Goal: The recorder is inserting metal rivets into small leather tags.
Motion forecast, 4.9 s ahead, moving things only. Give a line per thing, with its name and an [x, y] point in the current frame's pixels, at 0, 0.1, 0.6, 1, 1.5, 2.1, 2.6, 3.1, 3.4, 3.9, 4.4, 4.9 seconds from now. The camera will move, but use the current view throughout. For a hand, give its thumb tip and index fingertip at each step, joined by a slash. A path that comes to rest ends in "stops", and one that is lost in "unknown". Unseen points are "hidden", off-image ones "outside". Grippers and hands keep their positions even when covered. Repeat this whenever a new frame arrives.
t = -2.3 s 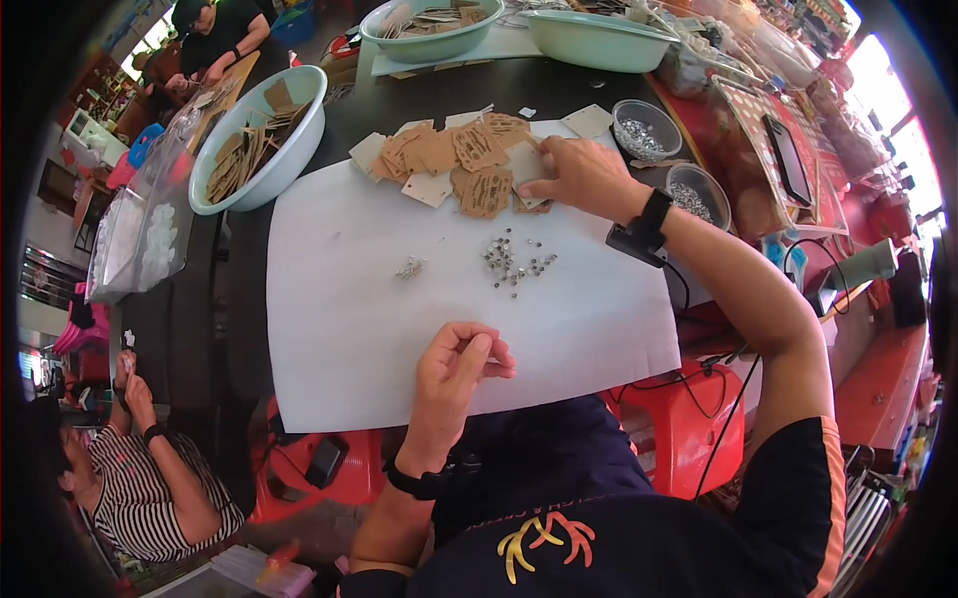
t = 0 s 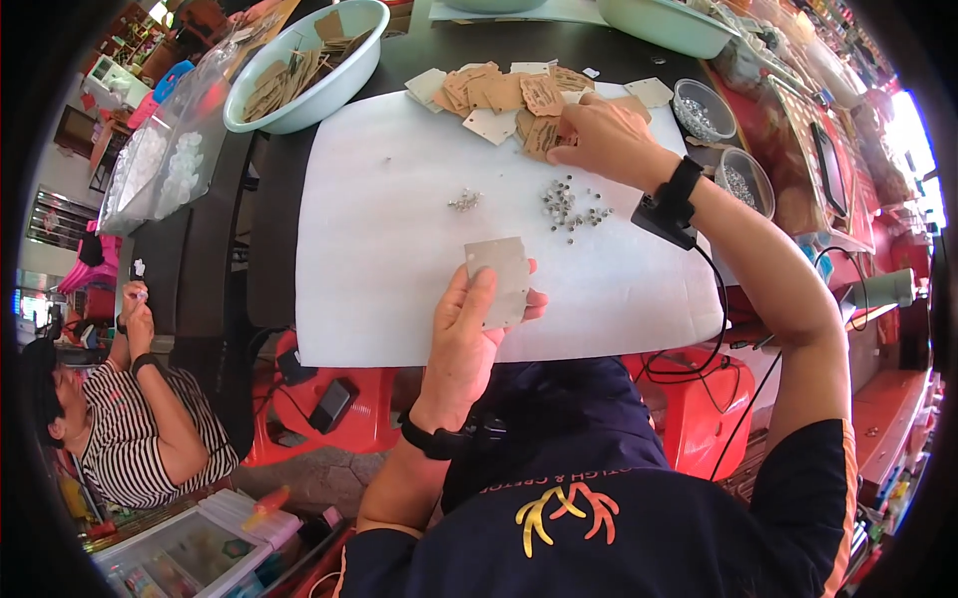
plain grey backing tag: [498, 280] [498, 279] [500, 280] [494, 279] [504, 279] [514, 275] [521, 267] [548, 302] [537, 297] [518, 287] [497, 276] [508, 282]
brown printed leather tag: [542, 138] [543, 139] [542, 155] [550, 163] [530, 286] [529, 290] [527, 293] [556, 320] [538, 279] [540, 304] [514, 259] [534, 282]
left hand: [488, 271]/[511, 253] [489, 271]/[513, 252] [496, 272]/[516, 253] [463, 263]/[510, 250] [497, 268]/[537, 256] [517, 278]/[541, 261] [518, 282]/[541, 263] [548, 305]/[571, 298] [507, 279]/[520, 274] [512, 278]/[506, 249] [498, 287]/[513, 253] [502, 282]/[527, 260]
right hand: [556, 156]/[573, 133] [553, 157]/[567, 129] [560, 148]/[560, 124] [568, 136]/[562, 143] [548, 253]/[542, 236] [549, 260]/[541, 248] [547, 266]/[544, 244] [555, 296]/[555, 283] [561, 258]/[558, 261] [545, 291]/[553, 295] [545, 267]/[528, 286] [560, 261]/[549, 270]

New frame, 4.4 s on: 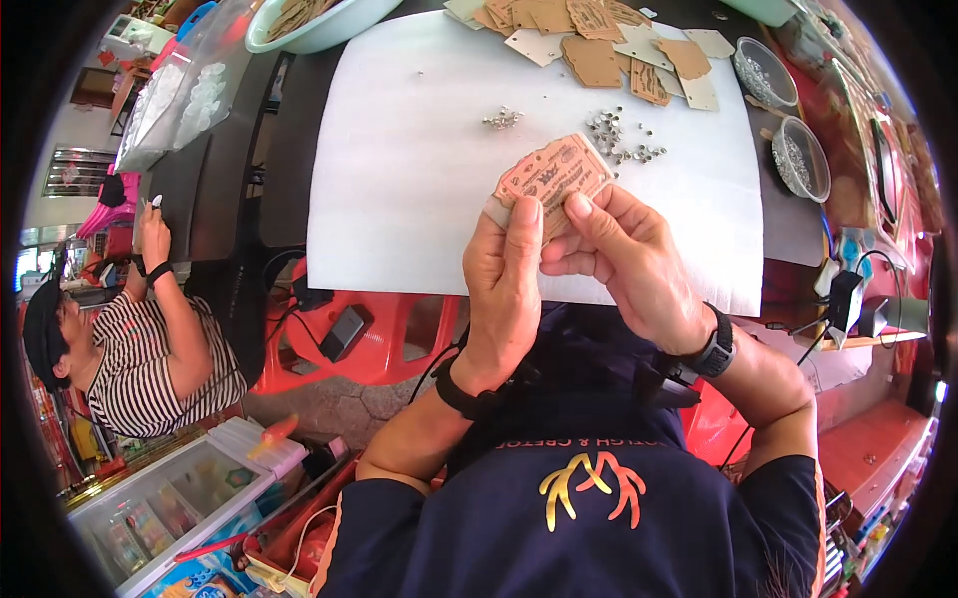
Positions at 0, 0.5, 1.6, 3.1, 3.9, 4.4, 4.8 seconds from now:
plain grey backing tag: [531, 197] [543, 206] [552, 200] [550, 205] [537, 208] [529, 206] [529, 202]
brown printed leather tag: [552, 182] [572, 210] [581, 211] [576, 218] [566, 218] [557, 214] [558, 210]
left hand: [531, 209]/[551, 175] [537, 203]/[567, 184] [526, 196]/[551, 185] [529, 192]/[538, 188] [518, 204]/[525, 199] [506, 197]/[520, 192] [508, 194]/[523, 186]
right hand: [587, 194]/[565, 213] [604, 188]/[591, 200] [617, 194]/[599, 207] [617, 202]/[586, 225] [605, 204]/[582, 221] [593, 203]/[582, 222] [591, 200]/[581, 212]

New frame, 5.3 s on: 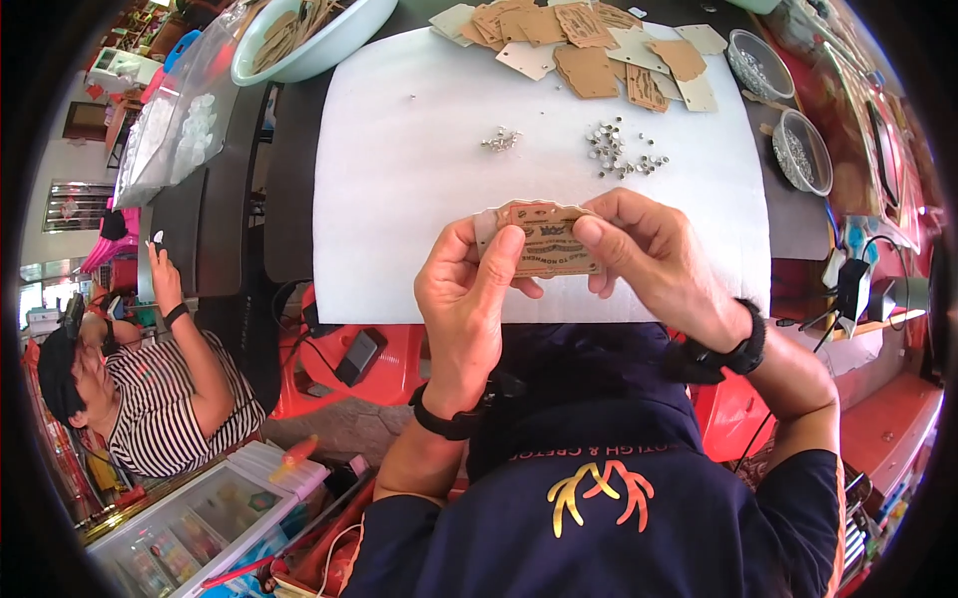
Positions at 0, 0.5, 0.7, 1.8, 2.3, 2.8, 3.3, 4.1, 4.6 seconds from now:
plain grey backing tag: [516, 235] [497, 245] [500, 248] [502, 252] [534, 247] [579, 268] [574, 257] [563, 242] [563, 264]
brown printed leather tag: [548, 239] [526, 248] [529, 250] [534, 253] [573, 257] [614, 281] [607, 271] [592, 254] [591, 279]
left hand: [507, 232]/[511, 217] [490, 241]/[496, 231] [495, 246]/[500, 234] [501, 249]/[504, 235] [538, 243]/[541, 231] [591, 264]/[586, 256] [585, 255]/[579, 246] [576, 246]/[574, 222] [578, 257]/[580, 244]
right hand: [588, 218]/[579, 226] [551, 123]/[553, 126] [535, 128]/[532, 125] [533, 120]/[539, 119] [543, 195]/[554, 206] [600, 238]/[602, 242] [610, 245]/[598, 237] [595, 234]/[591, 222] [626, 207]/[620, 197]

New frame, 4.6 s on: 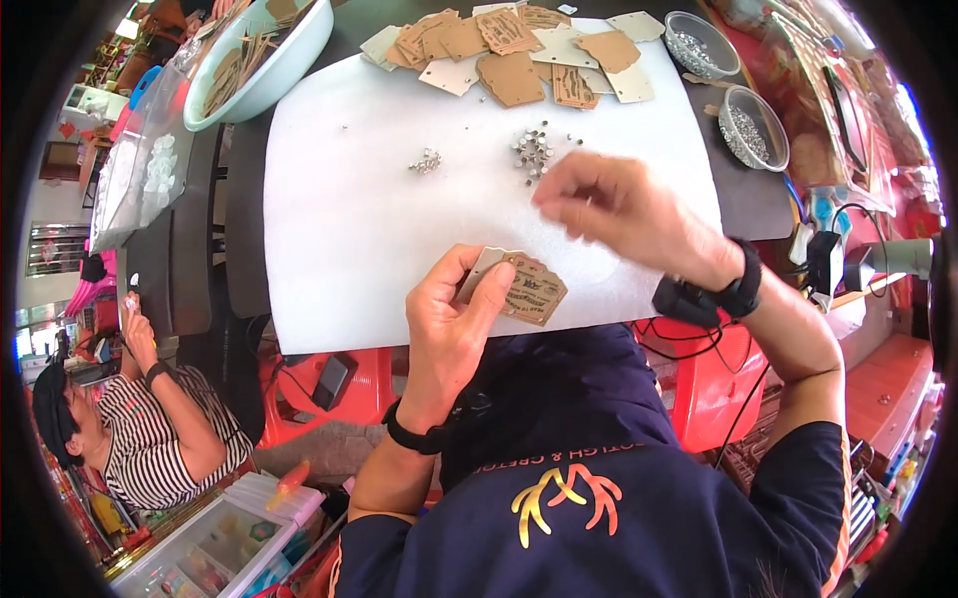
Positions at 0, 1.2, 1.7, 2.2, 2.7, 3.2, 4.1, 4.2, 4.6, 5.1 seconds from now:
plain grey backing tag: [494, 277] [496, 275] [497, 277] [483, 266] [481, 254] [495, 254] [494, 254] [495, 254] [506, 253] [517, 257]
brown printed leather tag: [524, 289] [522, 288] [523, 289] [516, 277] [511, 264] [518, 265] [515, 270] [516, 270] [518, 264] [527, 270]
silver rivet cap: hidden hidden hidden [595, 149] [512, 243] [517, 242] [517, 247] [518, 248] hidden hidden
left hand: [507, 269]/[510, 254] [501, 268]/[507, 259] [503, 269]/[507, 257] [492, 258]/[495, 242] [500, 252]/[500, 240] [509, 257]/[512, 244] [508, 256]/[508, 244] [509, 256]/[509, 244] [511, 257]/[511, 247] [519, 264]/[505, 258]
right hand: [555, 211]/[549, 201] [601, 126]/[607, 125] [606, 126]/[613, 128] [603, 146]/[607, 142] [531, 254]/[536, 243] [533, 252]/[543, 239] [536, 260]/[543, 244] [537, 260]/[544, 244] [537, 258]/[532, 228] [544, 262]/[546, 241]

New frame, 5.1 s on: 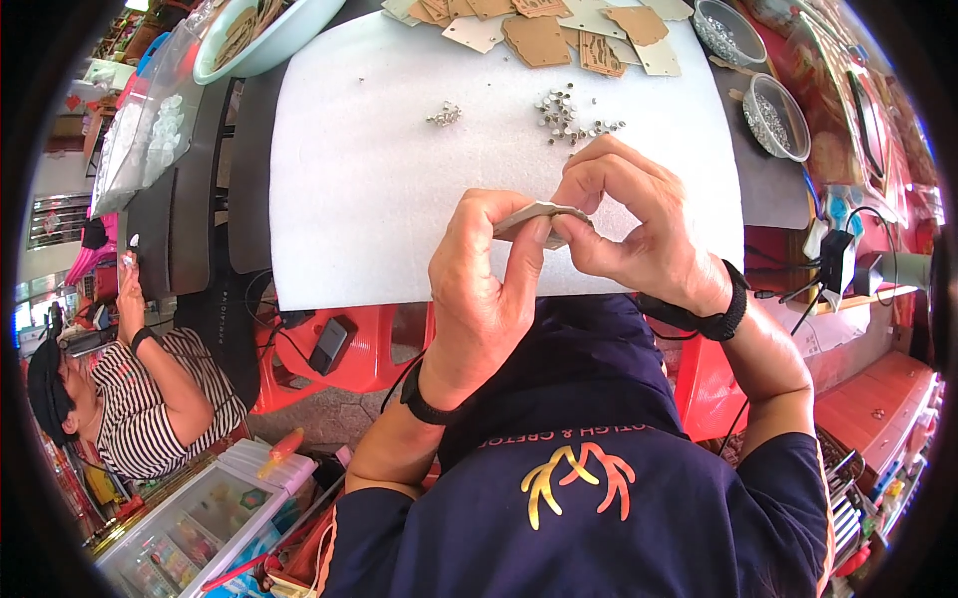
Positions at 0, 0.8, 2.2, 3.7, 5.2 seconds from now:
plain grey backing tag: [536, 214] [479, 203] [400, 219] [475, 213] [491, 204]
brown printed leather tag: [546, 227] [521, 218] [434, 225] [505, 237] [517, 230]
silver rivet cap: hidden [498, 178] [405, 192] [497, 193] [519, 192]
left hand: [537, 222]/[524, 213] [487, 193]/[484, 180] [432, 220]/[433, 195] [517, 243]/[511, 194] [535, 232]/[534, 193]
right hand: [564, 221]/[568, 199] [574, 222]/[563, 219] [460, 91]/[462, 89] [540, 203]/[544, 228] [565, 222]/[551, 215]

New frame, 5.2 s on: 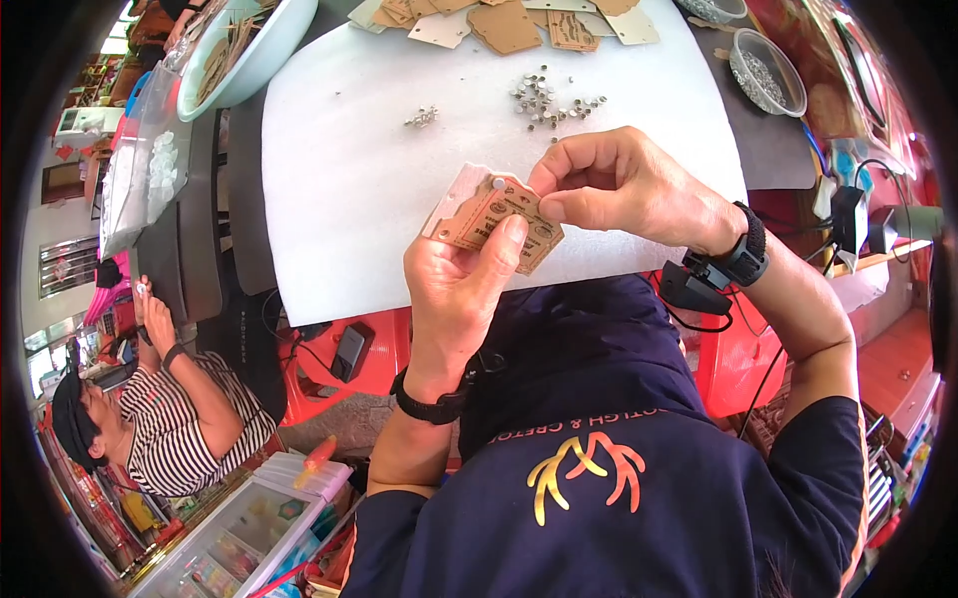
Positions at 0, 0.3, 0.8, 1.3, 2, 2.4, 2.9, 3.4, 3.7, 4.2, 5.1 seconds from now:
plain grey backing tag: [472, 200] [472, 201] [461, 193] [451, 187] [459, 189] [459, 189] [448, 183] [441, 186] [449, 182] [453, 185] [459, 184]
brown printed leather tag: [501, 223] [500, 222] [493, 214] [482, 208] [484, 211] [483, 210] [481, 205] [475, 206] [480, 202] [484, 204] [488, 203]
silver rivet cap: [498, 184] [497, 183] [484, 171] [471, 167] [482, 169] [481, 168] [469, 162] [463, 160] [470, 158] [479, 160] [488, 164]
silver rivet cap: hidden hidden hidden hidden hidden hidden [553, 123] [534, 168] [531, 180] [520, 183] hidden
left hand: [518, 223]/[514, 183] [516, 218]/[509, 181] [498, 205]/[501, 172] [493, 200]/[494, 175] [496, 200]/[507, 184] [497, 200]/[504, 181] [490, 195]/[495, 173] [486, 195]/[479, 163] [493, 194]/[487, 162] [508, 199]/[499, 164] [512, 199]/[506, 167]
right hand: [549, 209]/[535, 203] [549, 208]/[539, 202] [542, 205]/[540, 205] [587, 84]/[589, 84] [583, 69]/[588, 70] [565, 76]/[565, 68] [562, 110]/[543, 132] [549, 159]/[529, 176] [546, 184]/[537, 176] [538, 192]/[537, 175] [534, 192]/[527, 175]

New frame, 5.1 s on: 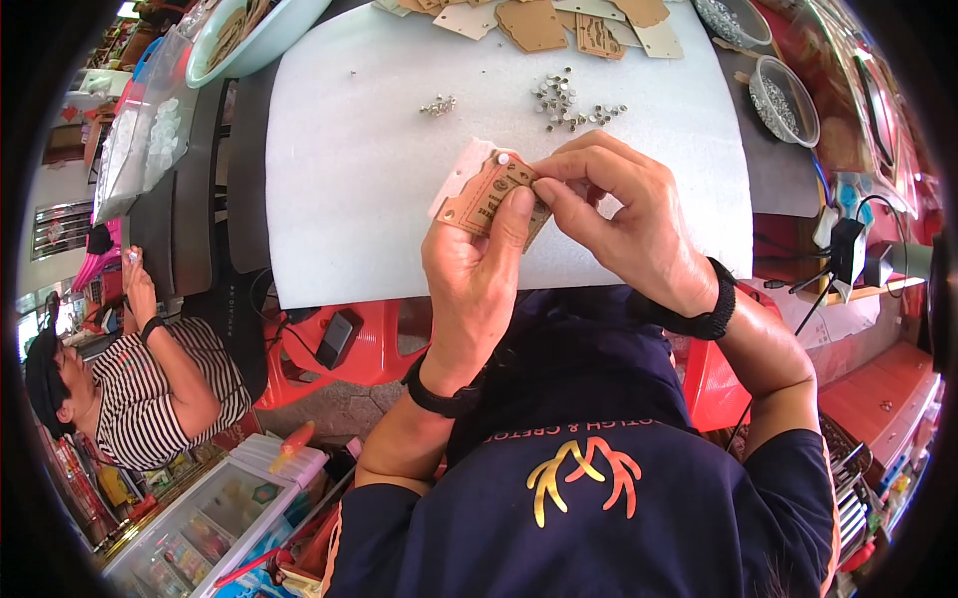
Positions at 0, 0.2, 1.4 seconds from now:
plain grey backing tag: [472, 176] [473, 180] [441, 173]
brown printed leather tag: [498, 199] [499, 201] [476, 199]
silver rivet cap: [503, 158] [506, 162] [465, 149]
left hand: [525, 196]/[521, 164] [529, 199]/[523, 162] [489, 186]/[490, 162]
right hand: [547, 192]/[541, 174] [549, 199]/[546, 181] [560, 197]/[547, 212]

